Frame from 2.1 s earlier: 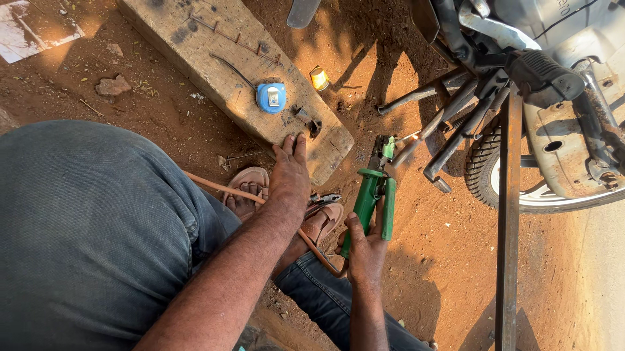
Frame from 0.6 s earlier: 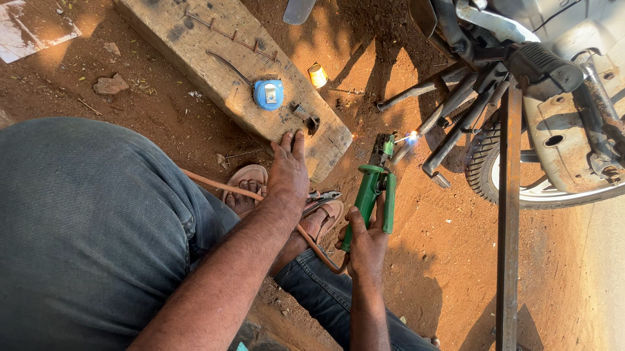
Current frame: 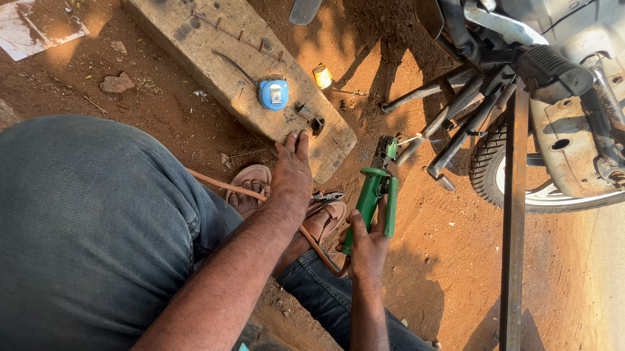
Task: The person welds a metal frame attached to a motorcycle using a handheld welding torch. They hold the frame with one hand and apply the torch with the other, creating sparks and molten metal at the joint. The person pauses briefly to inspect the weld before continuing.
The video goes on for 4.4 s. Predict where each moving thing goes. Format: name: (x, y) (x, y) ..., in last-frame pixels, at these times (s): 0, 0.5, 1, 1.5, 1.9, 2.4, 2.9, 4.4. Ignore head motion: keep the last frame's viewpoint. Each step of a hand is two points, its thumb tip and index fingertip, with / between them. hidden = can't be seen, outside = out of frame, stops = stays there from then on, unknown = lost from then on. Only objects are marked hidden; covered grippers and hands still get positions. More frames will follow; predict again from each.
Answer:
green welding electrode holder: (374, 187) (376, 187) (377, 187) (378, 187) (377, 185) (320, 213) (323, 168) (307, 150)
left hand: (281, 197)/(295, 159) (283, 197)/(297, 160) (279, 197)/(296, 159) (278, 200)/(297, 161) (282, 196)/(296, 160) (257, 177)/(264, 137) (328, 74)/(314, 65) (375, 24)/outside
right hand: (354, 214)/(385, 197) (357, 213)/(388, 196) (357, 215)/(389, 196) (358, 213)/(391, 196) (358, 211)/(390, 195) (303, 245)/(321, 233) (300, 206)/(325, 189) (288, 176)/(285, 178)

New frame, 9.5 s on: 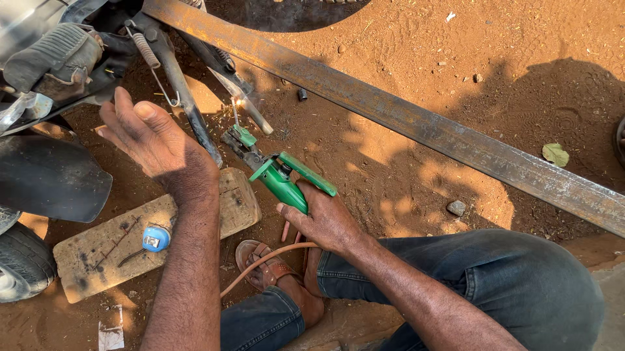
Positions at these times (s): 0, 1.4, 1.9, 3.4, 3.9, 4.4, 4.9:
green welding electrode holder: (269, 175) (269, 175) (272, 173) (317, 146) (302, 156) stops
left hand: (139, 106)/(122, 85) (142, 109)/(123, 90) (140, 107)/(121, 88) (183, 99)/(194, 109) (214, 118)/(208, 115) (218, 122)/(215, 121) (218, 122)/(210, 116)
right hand: (280, 209)/(294, 200) (280, 208)/(293, 199) (283, 206)/(296, 199) (318, 172)/(318, 174) (309, 180)/(311, 186) (308, 181)/(312, 190) (308, 178)/(309, 180)

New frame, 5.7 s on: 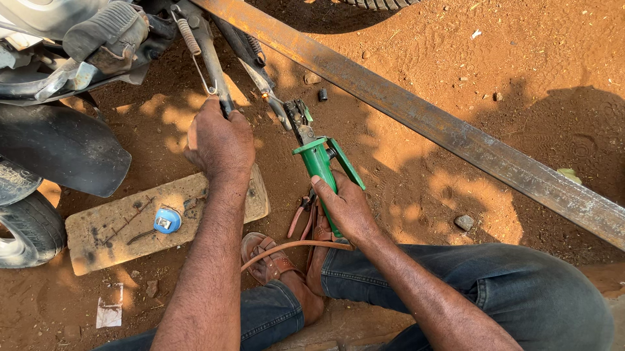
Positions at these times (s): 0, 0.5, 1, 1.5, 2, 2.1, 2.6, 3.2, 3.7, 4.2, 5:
green welding electrode holder: (313, 155) (313, 155) (314, 154) (316, 137) (325, 141) (320, 139) (316, 144) stops
left hand: (236, 116)/(232, 115) (236, 115)/(231, 114) (235, 114)/(230, 112) (239, 110)/(228, 104) (228, 111)/(221, 108) (230, 105)/(220, 98) (228, 110)/(217, 101) (222, 105)/(217, 96) (219, 105)/(217, 96) (223, 108)/(218, 102) (229, 109)/(216, 97)
right hand: (319, 180)/(319, 186) (317, 180)/(318, 188) (318, 178)/(318, 184) (305, 170)/(316, 168) (321, 175)/(333, 166) (317, 170)/(330, 163) stops

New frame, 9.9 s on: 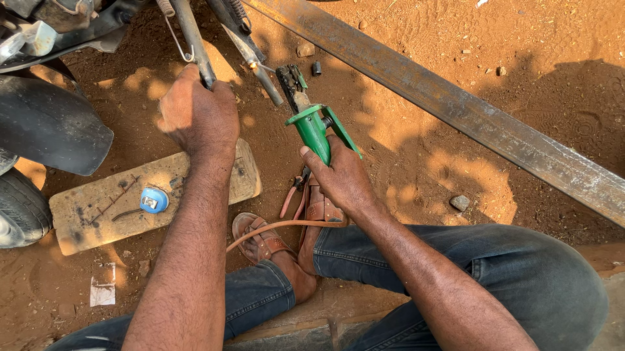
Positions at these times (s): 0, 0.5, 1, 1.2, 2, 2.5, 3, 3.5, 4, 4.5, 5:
green welding electrode holder: (309, 123) (309, 122) (310, 121) (308, 122) (313, 118) (310, 122) (309, 123) (312, 119) (302, 118) (284, 122) (284, 124)
left hand: (214, 86)/(203, 80) (214, 83)/(202, 75) (213, 86)/(203, 85) (210, 87)/(205, 88) (213, 87)/(207, 91) (212, 88)/(204, 84) (214, 87)/(209, 90) (211, 87)/(205, 85) (207, 93)/(199, 86) (198, 94)/(183, 83) (197, 94)/(184, 86)
right hand: (306, 151)/(323, 148) (307, 149)/(322, 148) (307, 149)/(324, 145) (306, 150)/(323, 146) (309, 147)/(324, 142) (307, 151)/(324, 143) (307, 151)/(324, 145) (307, 146)/(322, 147) (290, 151)/(305, 145) (277, 154)/(297, 144) (277, 156)/(294, 147)

